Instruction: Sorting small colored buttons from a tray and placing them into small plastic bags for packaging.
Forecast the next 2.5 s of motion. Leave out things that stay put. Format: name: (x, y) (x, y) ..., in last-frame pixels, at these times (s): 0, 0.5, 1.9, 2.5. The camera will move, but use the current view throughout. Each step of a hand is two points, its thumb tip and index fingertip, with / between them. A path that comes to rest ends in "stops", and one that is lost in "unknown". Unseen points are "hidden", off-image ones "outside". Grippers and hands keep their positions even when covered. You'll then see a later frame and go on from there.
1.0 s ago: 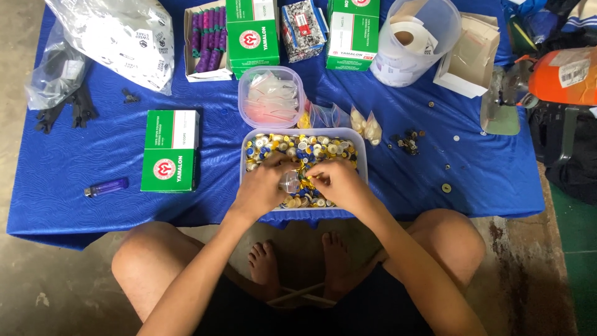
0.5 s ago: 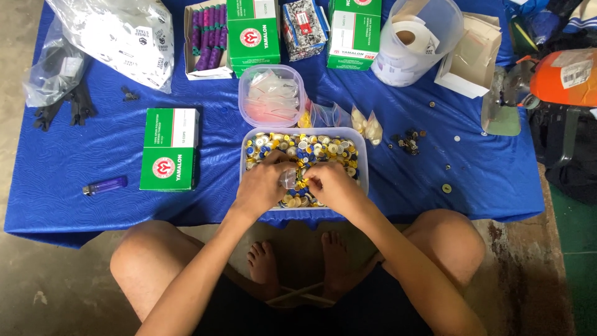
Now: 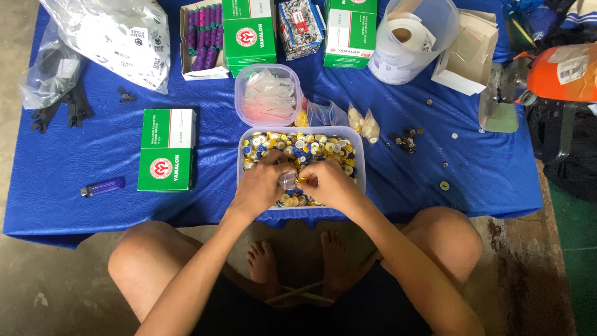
small clear plastic bag: (287, 180) (279, 171) (275, 178) (283, 179)
small yellow button: (301, 180) (297, 169) stops
left hand: (279, 184)/(295, 172) (284, 174)/(294, 161) (295, 171)/(298, 162) (296, 181)/(301, 166)
right hand: (300, 184)/(298, 176) (296, 177)/(294, 165) (297, 172)/(290, 164) (306, 170)/(298, 160)

